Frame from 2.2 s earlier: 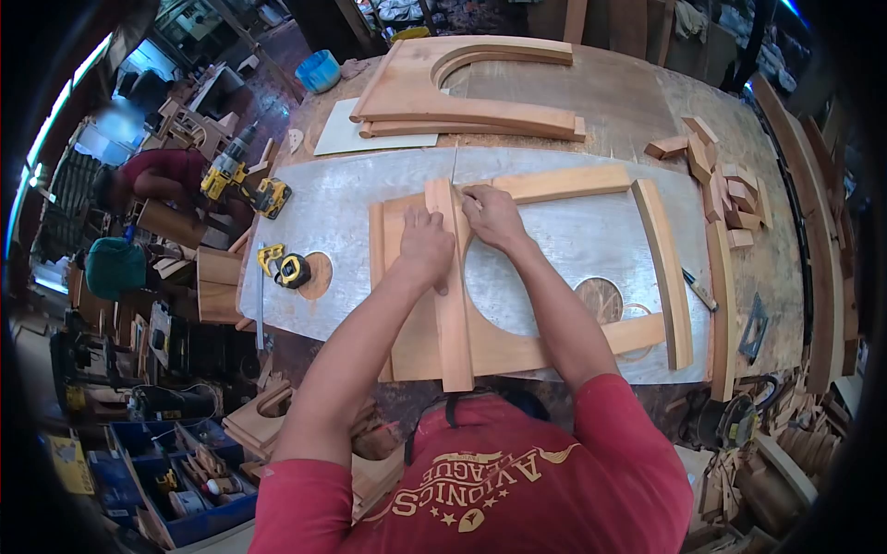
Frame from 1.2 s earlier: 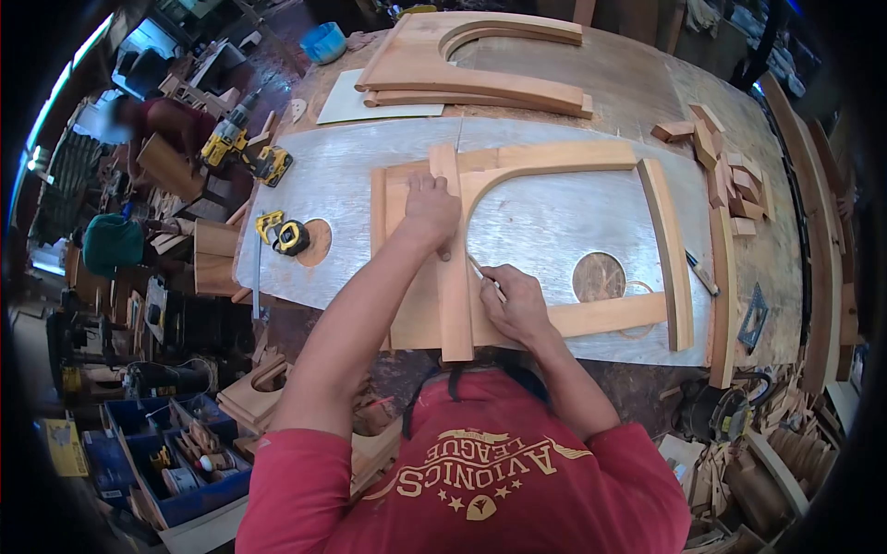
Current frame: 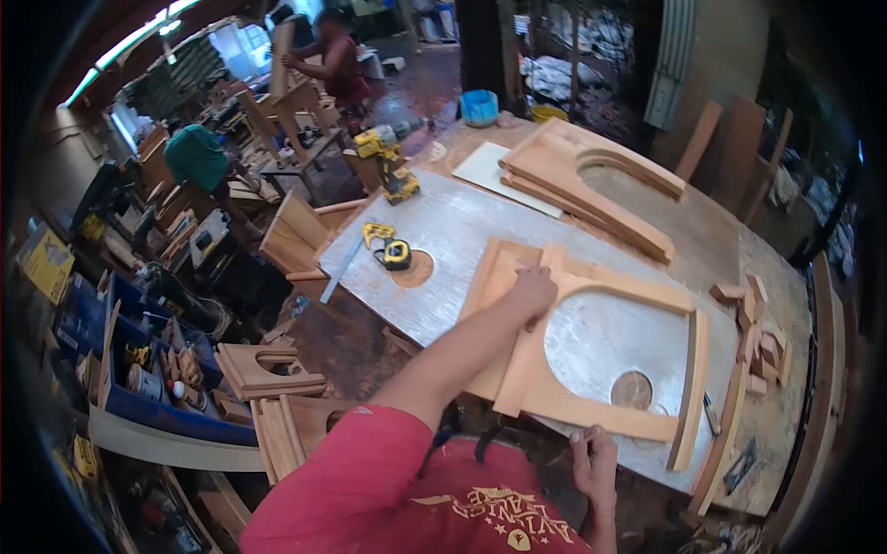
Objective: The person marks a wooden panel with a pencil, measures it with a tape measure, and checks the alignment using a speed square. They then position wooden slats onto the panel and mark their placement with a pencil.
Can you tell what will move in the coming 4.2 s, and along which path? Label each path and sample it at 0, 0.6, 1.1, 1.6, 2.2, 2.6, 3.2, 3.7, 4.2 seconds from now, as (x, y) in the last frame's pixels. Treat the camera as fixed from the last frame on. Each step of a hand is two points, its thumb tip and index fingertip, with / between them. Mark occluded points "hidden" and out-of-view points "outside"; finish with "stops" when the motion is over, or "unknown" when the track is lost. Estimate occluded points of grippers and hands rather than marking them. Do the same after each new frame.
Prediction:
straight wooden slat: (531, 332) (532, 328) (521, 323) (512, 328) (670, 367) (677, 369) (718, 380) (709, 386) (716, 388)
left hand: (528, 326)/(540, 294) (519, 351)/(502, 312) (401, 393)/(394, 367) (375, 417)/(372, 398) (440, 424)/(436, 402) (506, 454)/(496, 429) (525, 459)/(516, 437) (522, 464)/(510, 442) (496, 461)/(489, 443)
right hand: (575, 436)/(579, 443) (580, 449)/(589, 456) (502, 378)/(538, 378) (490, 368)/(529, 376) (646, 421)/(668, 426) (658, 423)/(674, 423) (697, 432)/(713, 428) (687, 443)/(707, 436) (676, 446)/(689, 442)

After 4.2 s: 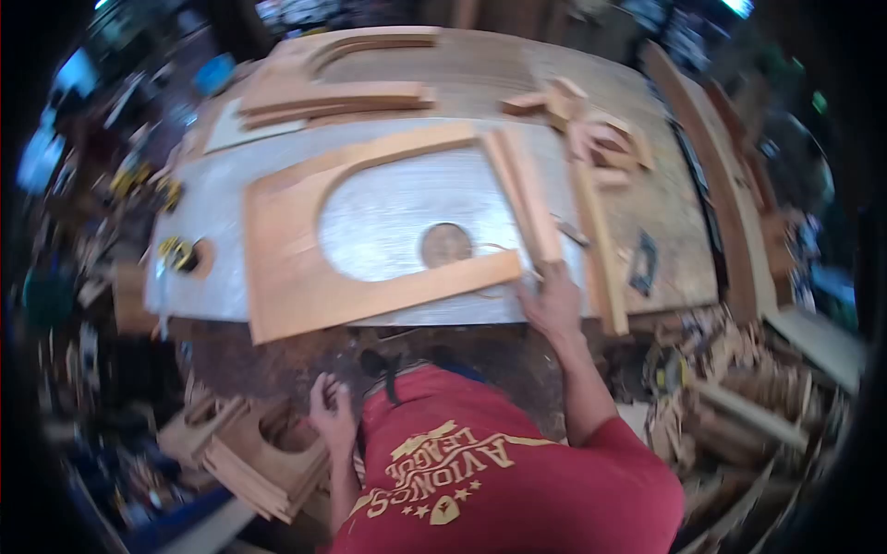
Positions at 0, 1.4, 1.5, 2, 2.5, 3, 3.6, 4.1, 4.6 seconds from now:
wooden pencil: hidden (314, 325) (314, 323) (311, 216) (308, 235) (352, 266) (348, 270) (355, 264) (357, 261)
straight wooden slat: (531, 198) (499, 188) stops
yellow combination square with steel ruler: hidden (161, 279) (164, 283) (143, 359) (310, 374) (342, 358) (340, 355) (335, 349) (334, 347)
left hand: (342, 387)/(327, 373) (163, 274)/(157, 275) (162, 270)/(159, 274) (152, 368)/(149, 371) (306, 384)/(311, 382) (336, 353)/(336, 348) (333, 353)/(336, 348) (331, 351)/(335, 346) (330, 350)/(341, 353)
right hand: (522, 281)/(540, 269) (308, 330)/(312, 317) (308, 325)/(313, 314) (283, 173)/(292, 187) (312, 199)/(304, 224) (347, 237)/(340, 259) (343, 240)/(335, 265) (346, 246)/(338, 273) (343, 282)/(343, 274)

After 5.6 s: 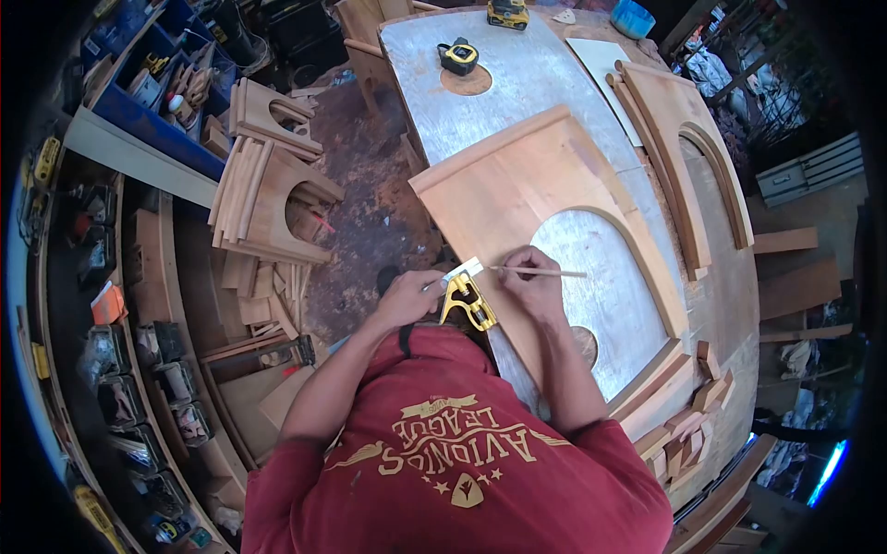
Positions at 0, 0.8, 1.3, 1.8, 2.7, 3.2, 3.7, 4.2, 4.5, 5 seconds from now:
wooden pencil: (538, 271) (529, 247) (528, 248) (578, 260) (547, 287) (530, 302) (508, 282) (508, 257) (507, 261) (498, 266)
straight wooden slat: (656, 397) (656, 397) (656, 397) (656, 397) (659, 397) (523, 253) (496, 246) (502, 253) (500, 258) (499, 262)
yellow combination square with steel ruler: (448, 281) (450, 280) (449, 280) (448, 281) (608, 315) stops
left hand: (444, 282)/(448, 286) (444, 284)/(447, 290) (445, 284)/(448, 288) (442, 285)/(447, 291) (604, 338)/(608, 335) (459, 150)/(454, 156) (431, 177)/(424, 173) stops
right hand: (503, 268)/(508, 269) (494, 262)/(502, 260) (493, 263)/(500, 261) (549, 247)/(549, 258) (614, 436)/(633, 438) (546, 309)/(559, 283) (527, 289)/(530, 266) (512, 281)/(529, 259) (510, 285)/(527, 260) (507, 290)/(521, 272)

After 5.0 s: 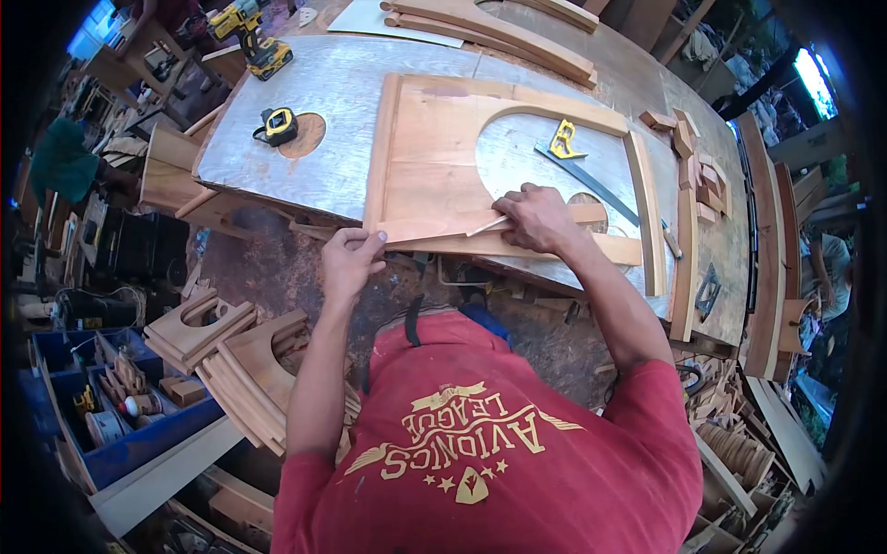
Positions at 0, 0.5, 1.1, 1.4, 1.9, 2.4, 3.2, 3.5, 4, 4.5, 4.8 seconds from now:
wooden pencil: (488, 226) (490, 229) (493, 230) (493, 230) (490, 229) (492, 229) (490, 230) (490, 229) (489, 229) (501, 231) (462, 280)
left hand: (381, 232)/(373, 235) (381, 231)/(371, 235) (381, 232)/(370, 235) (383, 231)/(369, 235) (381, 232)/(370, 232) (375, 249)/(374, 216) (375, 248)/(380, 219) (375, 248)/(377, 218) (439, 226)/(421, 174) (443, 232)/(421, 183) (444, 231)/(424, 195)
right hand: (512, 233)/(506, 212) (513, 237)/(506, 211) (511, 234)/(510, 217) (514, 236)/(508, 215) (510, 234)/(508, 216) (513, 236)/(507, 215) (512, 236)/(509, 216) (512, 237)/(506, 213) (513, 233)/(511, 217) (501, 242)/(501, 215) (436, 280)/(430, 274)

